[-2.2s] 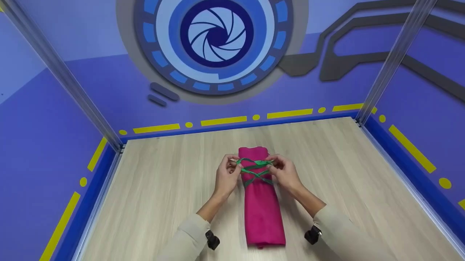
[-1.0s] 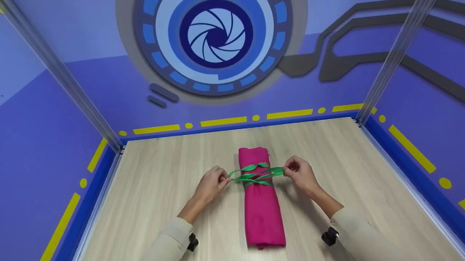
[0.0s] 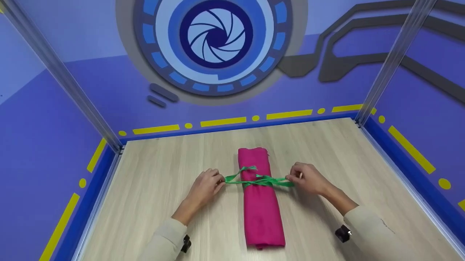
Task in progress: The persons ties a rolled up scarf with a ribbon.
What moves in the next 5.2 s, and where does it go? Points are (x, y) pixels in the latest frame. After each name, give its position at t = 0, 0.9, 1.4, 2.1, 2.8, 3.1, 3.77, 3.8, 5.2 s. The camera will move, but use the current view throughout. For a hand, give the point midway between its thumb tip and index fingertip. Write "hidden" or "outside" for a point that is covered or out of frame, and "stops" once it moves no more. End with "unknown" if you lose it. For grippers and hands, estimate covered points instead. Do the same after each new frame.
left hand: (227, 185) (212, 190) (207, 192) (206, 188) (205, 191) (206, 190) (216, 187) (217, 187) (246, 184)
right hand: (291, 181) (304, 181) (308, 181) (312, 176) (310, 181) (307, 181) (301, 179) (300, 179) (279, 183)

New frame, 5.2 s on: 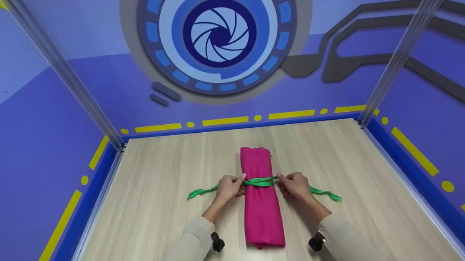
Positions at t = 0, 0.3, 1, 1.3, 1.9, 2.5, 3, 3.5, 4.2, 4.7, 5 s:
left hand: (247, 184) (248, 182) (244, 176) (245, 170) (256, 168) (265, 173) (265, 173) (262, 175) (258, 173) stops
right hand: (281, 183) (281, 182) (282, 175) (279, 168) (276, 169) (264, 171) (262, 174) (263, 175) (270, 169) (269, 173) (266, 184)

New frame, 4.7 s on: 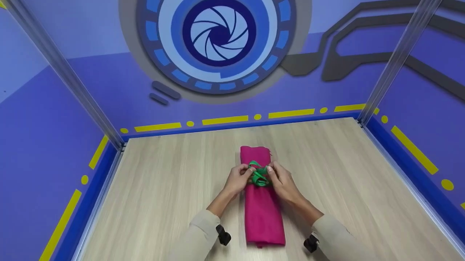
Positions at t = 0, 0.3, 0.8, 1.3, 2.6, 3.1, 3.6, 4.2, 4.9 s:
right hand: (269, 172) (266, 183) (266, 186) (261, 177) (265, 177) (270, 176) (261, 179) (261, 177) (269, 176)

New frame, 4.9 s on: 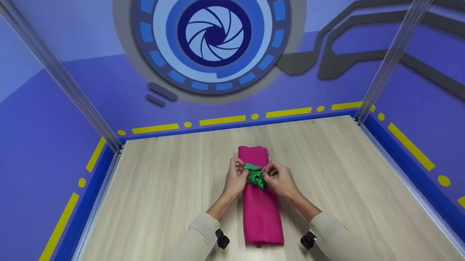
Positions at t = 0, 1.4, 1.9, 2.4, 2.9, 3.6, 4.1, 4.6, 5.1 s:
left hand: (248, 169) (231, 167) (224, 169) (217, 172) (212, 181) (206, 189) stops
right hand: (267, 175) (278, 168) (283, 169) (290, 171) (297, 176) (304, 182) (304, 182) (305, 179) (306, 178)

